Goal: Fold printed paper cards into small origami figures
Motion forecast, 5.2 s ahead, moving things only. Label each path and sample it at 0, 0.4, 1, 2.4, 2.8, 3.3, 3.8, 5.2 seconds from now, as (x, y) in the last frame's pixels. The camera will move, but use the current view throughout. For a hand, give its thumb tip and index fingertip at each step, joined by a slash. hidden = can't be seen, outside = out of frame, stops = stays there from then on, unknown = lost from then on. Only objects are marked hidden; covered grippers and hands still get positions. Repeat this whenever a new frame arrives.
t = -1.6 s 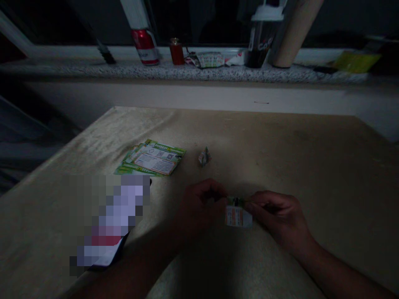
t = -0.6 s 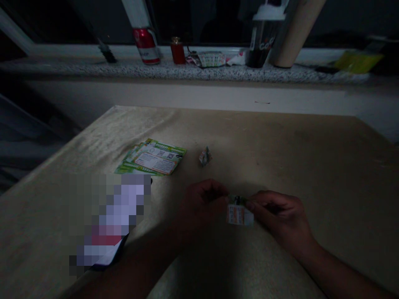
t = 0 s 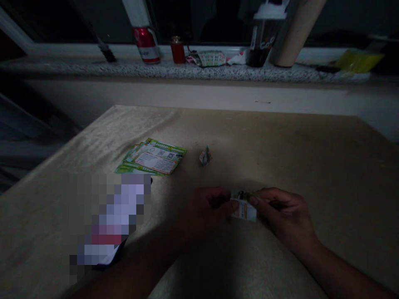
left hand: (239, 205)/(238, 206) (248, 214)/(246, 226) (250, 223)/(247, 226) (248, 223)/(244, 224) (238, 209)/(232, 218) (235, 208)/(228, 216) (232, 200)/(230, 205) (231, 216)/(233, 211)
right hand: (250, 199)/(251, 204) (251, 199)/(254, 206) (251, 201)/(252, 209) (248, 203)/(250, 209) (249, 204)/(250, 210) (248, 206)/(249, 212) (245, 210)/(242, 202) (249, 215)/(241, 210)

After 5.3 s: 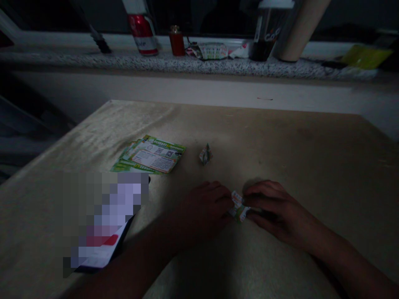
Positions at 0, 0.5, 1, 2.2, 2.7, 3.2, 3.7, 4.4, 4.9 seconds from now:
left hand: (233, 215)/(235, 211) (233, 209)/(231, 209) (227, 206)/(226, 207) (228, 198)/(222, 202) (227, 199)/(226, 197) (229, 202)/(237, 192) stops
right hand: (250, 216)/(243, 210) (251, 209)/(246, 209) (250, 203)/(248, 207) (246, 197)/(249, 207) (245, 197)/(249, 207) (246, 198)/(250, 208) (242, 202)/(248, 207) (247, 201)/(247, 206) (248, 201)/(249, 207)

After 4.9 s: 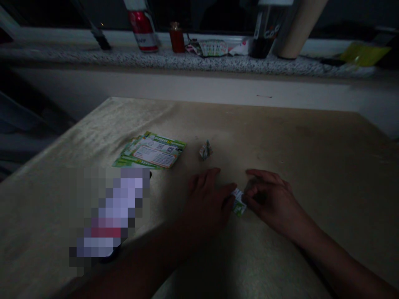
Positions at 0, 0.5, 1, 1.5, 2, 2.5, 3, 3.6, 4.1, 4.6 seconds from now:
left hand: (230, 197)/(236, 186) (231, 196)/(236, 186) (231, 196)/(236, 185) (230, 195)/(228, 190) (232, 195)/(223, 198) (224, 195)/(223, 199) (230, 196)/(223, 197) (220, 196)/(221, 196) (220, 197)/(229, 190) (229, 204)/(230, 195)
right hand: (247, 195)/(247, 200) (247, 195)/(249, 200) (248, 194)/(244, 191) (250, 197)/(234, 188) (249, 199)/(233, 189) (240, 196)/(232, 190) (240, 195)/(232, 191) (240, 196)/(233, 190) (254, 202)/(234, 191) (252, 197)/(239, 192)

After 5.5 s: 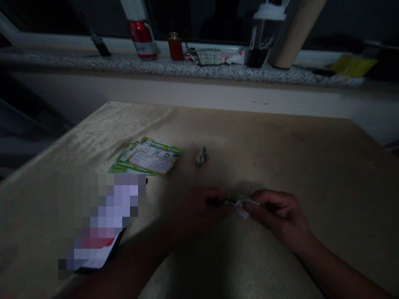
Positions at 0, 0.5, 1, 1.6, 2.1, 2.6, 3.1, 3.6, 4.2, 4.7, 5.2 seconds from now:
small folded green and white printed card: (241, 205) (240, 201) (239, 202) (238, 199) (243, 218) (239, 199) (241, 200) (242, 202) (242, 206) (243, 208) (244, 212)
left hand: (236, 210)/(232, 213) (232, 206)/(229, 211) (231, 207)/(229, 214) (238, 220)/(238, 223) (229, 217)/(240, 212) (229, 206)/(234, 204) (234, 213)/(236, 208) (231, 210)/(231, 216) (234, 209)/(231, 222) (235, 212)/(229, 224) (234, 213)/(241, 212)
right hand: (245, 208)/(249, 217) (245, 201)/(248, 215) (245, 200)/(247, 215) (247, 199)/(252, 189) (249, 211)/(245, 173) (252, 212)/(250, 204) (255, 212)/(256, 206) (252, 208)/(255, 219) (249, 207)/(255, 222) (248, 207)/(256, 225) (248, 209)/(258, 227)

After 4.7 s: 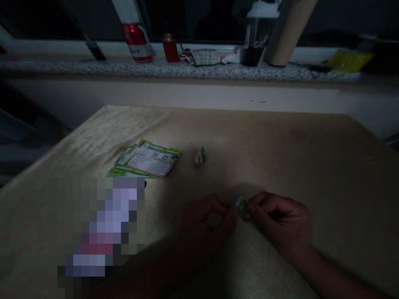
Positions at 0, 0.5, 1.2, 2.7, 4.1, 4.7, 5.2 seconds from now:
small folded green and white printed card: (242, 208) (243, 212) (244, 213) (243, 218) (242, 219) (239, 225) (241, 226)
left hand: (235, 212)/(228, 225) (234, 213)/(240, 212) (237, 219)/(246, 210) (241, 226)/(240, 227) (240, 225)/(235, 230) (239, 232)/(242, 225) (237, 228)/(240, 228)
right hand: (247, 207)/(255, 225) (247, 208)/(258, 226) (246, 206)/(256, 221) (249, 224)/(247, 219) (251, 226)/(250, 221) (252, 229)/(247, 232) (249, 229)/(242, 235)

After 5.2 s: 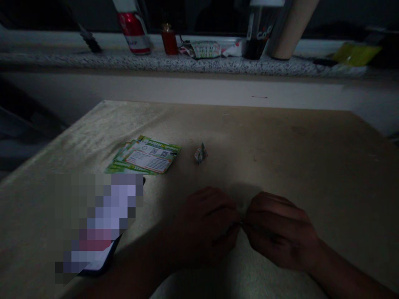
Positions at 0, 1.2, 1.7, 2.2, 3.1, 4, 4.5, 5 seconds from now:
small folded green and white printed card: (241, 223) (242, 216) (243, 214) (244, 214) (240, 220) stops
left hand: (237, 225)/(241, 225) (231, 215)/(229, 218) (231, 217)/(230, 214) (229, 217)/(230, 215) (234, 223)/(237, 226) (233, 225)/(236, 224) (233, 224)/(235, 228) (234, 224)/(238, 221)
right hand: (249, 226)/(242, 232) (249, 217)/(248, 222) (251, 216)/(252, 219) (251, 217)/(251, 220) (247, 224)/(240, 227) (246, 223)/(243, 226) stops

